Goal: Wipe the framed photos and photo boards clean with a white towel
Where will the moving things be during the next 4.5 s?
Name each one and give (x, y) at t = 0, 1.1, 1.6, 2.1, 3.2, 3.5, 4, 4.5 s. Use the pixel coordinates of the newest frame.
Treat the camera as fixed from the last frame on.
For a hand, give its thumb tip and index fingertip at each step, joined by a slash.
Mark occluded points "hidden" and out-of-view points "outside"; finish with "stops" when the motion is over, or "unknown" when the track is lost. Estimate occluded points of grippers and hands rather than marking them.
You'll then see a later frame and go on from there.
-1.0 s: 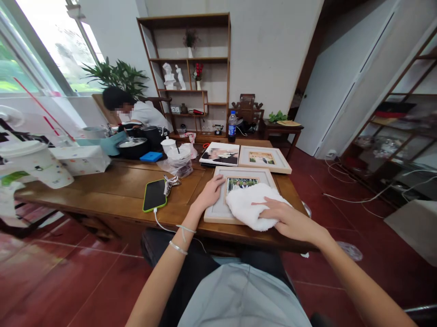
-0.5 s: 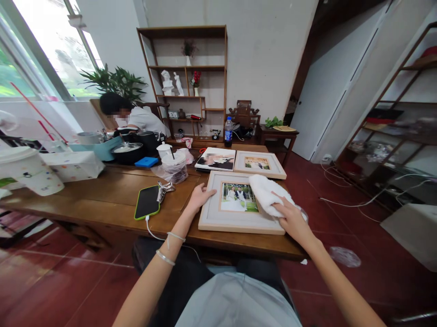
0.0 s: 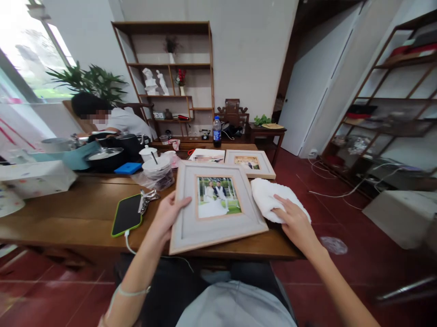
white towel: (277, 201) (270, 226) stops
right hand: (290, 221)/(269, 213) (269, 165)/(268, 162) (269, 166)/(267, 165) (272, 166)/(271, 165) (272, 167)/(271, 171) stops

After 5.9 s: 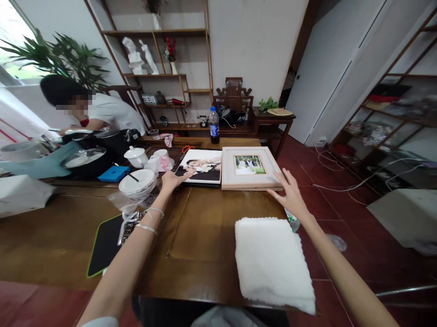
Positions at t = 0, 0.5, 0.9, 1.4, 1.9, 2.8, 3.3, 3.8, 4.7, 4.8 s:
white towel: (272, 261) (272, 261) (272, 261) (272, 261) (268, 251) (256, 222) (239, 206) (228, 221) (181, 216) (183, 216)
white wedding portrait photo board: (198, 164) (198, 163) (198, 161) (210, 177) (193, 238) (226, 239) (222, 236) (227, 237) stops
right hand: (270, 190)/(274, 174) (258, 185)/(265, 174) (257, 185)/(265, 175) (269, 186)/(271, 175) (263, 281)/(250, 259) (263, 262)/(253, 241) (252, 238)/(245, 222) (222, 258)/(213, 243) (247, 207)/(247, 199) (247, 207)/(247, 199)

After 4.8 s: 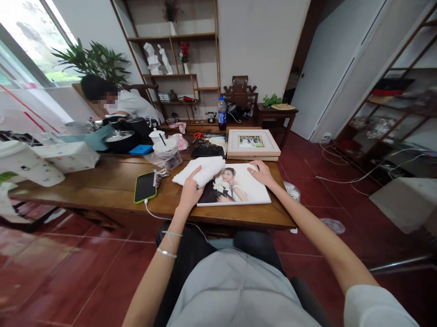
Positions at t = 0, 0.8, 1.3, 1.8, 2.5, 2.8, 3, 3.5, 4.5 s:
white towel: (199, 171) (200, 165) (202, 167) (203, 166) (203, 168) (209, 194) (212, 197) (206, 168) (202, 170)
left hand: (203, 183)/(203, 167) (209, 175)/(206, 166) (210, 178)/(213, 174) (215, 171)/(214, 164) (214, 176)/(217, 170) (223, 207)/(226, 207) (226, 214)/(231, 208) (219, 176)/(219, 173) (220, 173)/(216, 171)
right hand: (249, 168)/(249, 164) (247, 174)/(249, 168) (248, 176)/(247, 170) (252, 180)/(249, 173) stops

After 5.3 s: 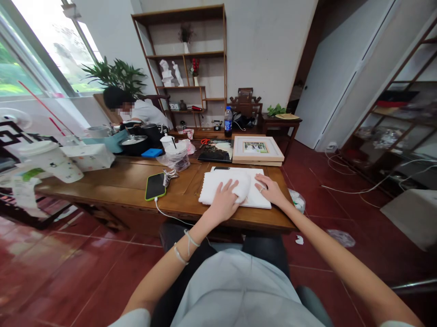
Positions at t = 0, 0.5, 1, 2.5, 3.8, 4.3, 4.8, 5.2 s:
white towel: (224, 187) (216, 173) (229, 189) (226, 173) (234, 172) (227, 190) (232, 194) (208, 176)
left hand: (241, 201)/(242, 191) (232, 180)/(230, 178) (246, 203)/(248, 196) (244, 184)/(241, 183) (250, 179)/(245, 179) (244, 201)/(243, 198) (252, 205)/(250, 202) (226, 182)/(224, 180)

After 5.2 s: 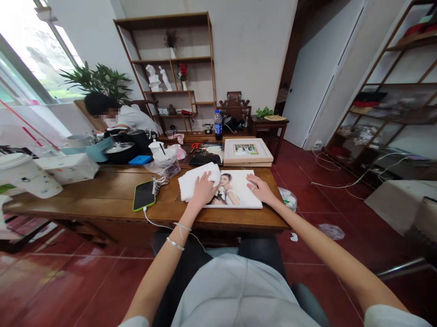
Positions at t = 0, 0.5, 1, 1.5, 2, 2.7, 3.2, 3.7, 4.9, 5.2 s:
white towel: (199, 181) (211, 204) (203, 180) (204, 182) (209, 191) (201, 181) (201, 203) (205, 176) (212, 176) (217, 201)
left hand: (218, 186)/(215, 183) (225, 221)/(231, 212) (220, 190)/(217, 188) (219, 192)/(219, 187) (224, 204)/(224, 200) (215, 193)/(215, 191) (217, 217)/(218, 215) (221, 183)/(220, 181) (228, 184)/(227, 181) (233, 216)/(233, 213)

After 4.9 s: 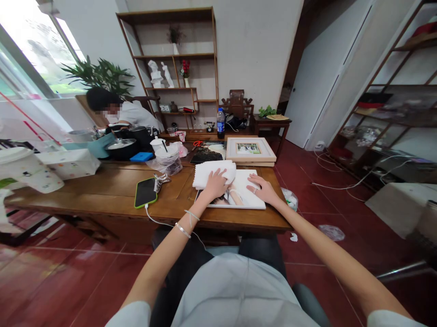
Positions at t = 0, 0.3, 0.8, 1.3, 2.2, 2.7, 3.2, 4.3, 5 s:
white towel: (214, 174) (220, 200) (223, 190) (215, 179) (223, 176) (230, 203) (226, 181) (225, 194) (217, 182)
left hand: (230, 183)/(229, 180) (236, 215)/(236, 212) (238, 207)/(239, 200) (233, 189)/(231, 188) (244, 184)/(239, 181) (251, 217)/(248, 212) (246, 189)/(242, 184) (244, 205)/(242, 201) (236, 193)/(233, 191)

